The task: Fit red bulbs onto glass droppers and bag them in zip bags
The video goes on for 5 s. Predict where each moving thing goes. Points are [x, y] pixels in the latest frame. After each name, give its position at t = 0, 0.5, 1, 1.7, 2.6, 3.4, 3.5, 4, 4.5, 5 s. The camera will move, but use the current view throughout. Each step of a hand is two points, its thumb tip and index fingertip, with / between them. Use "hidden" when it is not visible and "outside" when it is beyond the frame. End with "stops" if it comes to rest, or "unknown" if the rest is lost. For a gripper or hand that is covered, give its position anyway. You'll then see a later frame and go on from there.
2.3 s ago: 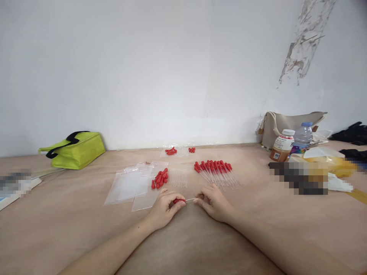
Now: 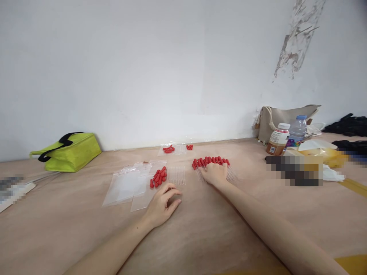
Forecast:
red rubber bulb: hidden hidden hidden [175, 196] [181, 197] [181, 202] [181, 202] [185, 182] [201, 161] hidden
glass dropper tube: hidden hidden hidden [195, 184] [191, 197] [191, 200] [190, 201] [194, 187] hidden hidden
left hand: [178, 199]/[182, 195] [159, 179]/[158, 178] [164, 173]/[161, 175] [180, 197]/[180, 197] [184, 198]/[186, 200] [187, 203]/[187, 207] [187, 204]/[188, 207] [180, 198]/[182, 186] [180, 198]/[182, 195] [180, 199]/[182, 197]
right hand: [200, 167]/[207, 173] [186, 173]/[188, 169] [186, 174]/[188, 170] [202, 186]/[199, 187] [197, 197]/[192, 197] [197, 200]/[197, 205] [195, 200]/[197, 206] [201, 188]/[201, 193] [205, 166]/[205, 167] [192, 171]/[194, 172]

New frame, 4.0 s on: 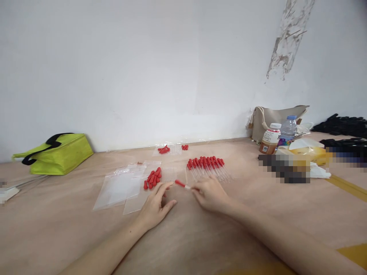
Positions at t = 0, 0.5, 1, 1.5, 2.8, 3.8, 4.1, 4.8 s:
red rubber bulb: [179, 183] [196, 161] hidden hidden hidden hidden hidden hidden
red rubber bulb: hidden hidden hidden hidden [147, 176] [174, 195] [175, 198] [173, 205]
glass dropper tube: hidden hidden hidden [189, 168] [192, 180] [185, 195] [184, 198] [183, 203]
left hand: [174, 200]/[176, 187] [174, 200]/[176, 196] [174, 200]/[177, 198] [151, 184]/[148, 182] [149, 180]/[149, 177] [177, 196]/[180, 198] [178, 199]/[181, 201] [179, 205]/[181, 208]
right hand: [195, 189]/[195, 194] [200, 167]/[200, 168] [187, 172]/[189, 173] [194, 171]/[196, 174] [198, 184]/[196, 182] [192, 197]/[189, 198] [192, 197]/[189, 199] [189, 201]/[190, 206]

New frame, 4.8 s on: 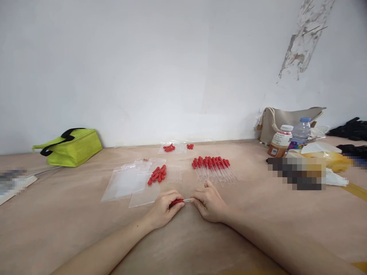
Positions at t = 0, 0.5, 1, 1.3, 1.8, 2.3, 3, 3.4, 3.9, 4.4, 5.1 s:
red rubber bulb: [178, 201] [186, 174] [194, 160] [194, 161] hidden hidden hidden hidden hidden hidden hidden
glass dropper tube: [187, 200] [194, 182] [197, 168] hidden hidden hidden hidden hidden hidden hidden hidden
glass dropper tube: hidden hidden hidden hidden hidden hidden [194, 186] [191, 191] [189, 196] [188, 199] [186, 196]
left hand: [184, 201]/[185, 204] [178, 194]/[178, 179] [179, 195]/[181, 193] [179, 195]/[181, 194] [178, 194]/[181, 194] [154, 177]/[152, 177] [179, 197]/[182, 193] [180, 193]/[182, 194] [184, 197]/[185, 200] [184, 201]/[184, 204] [183, 197]/[184, 198]
right hand: [193, 198]/[194, 204] [199, 186]/[199, 190] [198, 167]/[199, 167] [196, 169]/[197, 170] [186, 171]/[188, 174] [183, 173]/[183, 172] [202, 189]/[196, 187] [198, 194]/[194, 194] [197, 197]/[191, 196] [195, 199]/[193, 202] [191, 197]/[191, 201]

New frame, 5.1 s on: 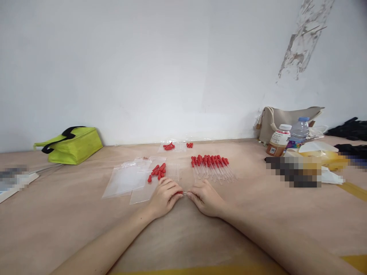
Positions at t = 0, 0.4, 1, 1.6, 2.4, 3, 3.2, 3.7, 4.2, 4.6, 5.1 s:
red rubber bulb: [180, 193] [189, 165] [187, 162] [185, 163] [181, 164] stops
glass dropper tube: [185, 193] [194, 172] hidden hidden [187, 172] stops
red rubber bulb: hidden hidden hidden [171, 195] [179, 187] [179, 191] [180, 195] [179, 199] [181, 199] [185, 178] [197, 159]
glass dropper tube: hidden hidden hidden hidden [191, 186] [188, 191] [190, 194] [190, 197] [188, 197] [193, 184] hidden
left hand: [182, 195]/[183, 195] [162, 177]/[163, 172] [162, 179]/[156, 180] [167, 197]/[168, 196] [179, 189]/[183, 187] [183, 192]/[184, 195] [184, 196]/[186, 199] [186, 199]/[186, 202] [185, 199]/[185, 200] [176, 188]/[177, 179] [170, 187]/[171, 184]
right hand: [190, 194]/[190, 198] [196, 174]/[195, 172] [189, 166]/[190, 166] [178, 169]/[181, 167] [199, 190]/[198, 191] [196, 193]/[196, 195] [196, 194]/[195, 197] [196, 194]/[197, 199] [192, 194]/[194, 201] [198, 185]/[199, 190] [200, 164]/[201, 165]

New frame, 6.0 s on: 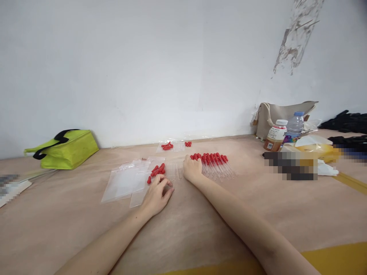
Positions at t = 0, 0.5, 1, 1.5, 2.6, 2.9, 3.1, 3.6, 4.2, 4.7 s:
red rubber bulb: hidden hidden [148, 179] [182, 191] [188, 201] [186, 202] [187, 203] [200, 161] hidden hidden
glass dropper tube: hidden hidden hidden [201, 180] [195, 200] [194, 201] [194, 202] [206, 168] hidden hidden
left hand: [171, 189]/[172, 187] [164, 182]/[164, 179] [151, 180]/[147, 179] [185, 192]/[187, 190] [191, 202]/[194, 208] [191, 203]/[193, 208] [190, 203]/[193, 207] [182, 195]/[182, 185] [183, 196]/[185, 195] [182, 195]/[183, 196]
right hand: [187, 167]/[187, 161] [180, 168]/[181, 165] [186, 169]/[185, 164] [209, 184]/[203, 183] [202, 199]/[197, 199] [200, 201]/[198, 203] [198, 200]/[197, 205] [209, 170]/[206, 175] [204, 160]/[205, 159] [179, 169]/[181, 170]

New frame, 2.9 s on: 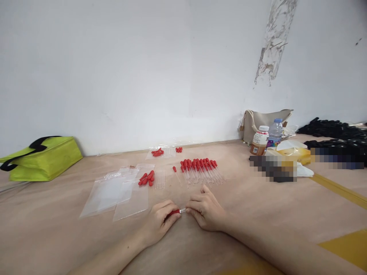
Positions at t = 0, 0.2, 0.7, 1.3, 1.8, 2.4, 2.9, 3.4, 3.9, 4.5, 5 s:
red rubber bulb: [174, 212] [176, 213] [189, 167] hidden hidden hidden hidden hidden hidden hidden hidden
glass dropper tube: [183, 210] [182, 211] [195, 174] hidden hidden hidden hidden hidden hidden hidden hidden
red rubber bulb: hidden hidden hidden hidden hidden hidden hidden [167, 194] [168, 198] [168, 198] [170, 205]
glass dropper tube: hidden hidden hidden hidden hidden hidden hidden [177, 179] [182, 195] [180, 197] [179, 203]
left hand: [180, 213]/[181, 218] [179, 213]/[182, 217] [171, 204]/[171, 193] [172, 205]/[174, 204] [171, 204]/[172, 205] [154, 187]/[153, 190] [151, 173]/[147, 178] [165, 193]/[167, 192] [171, 199]/[173, 201] [172, 200]/[174, 200] [174, 205]/[177, 209]
right hand: [189, 209]/[187, 211] [187, 209]/[186, 214] [198, 177]/[195, 182] [194, 166]/[196, 166] [169, 177]/[171, 178] [169, 178]/[169, 175] [176, 180]/[178, 180] [185, 181]/[183, 180] [191, 196]/[186, 198] [190, 198]/[186, 200] [189, 199]/[182, 200]

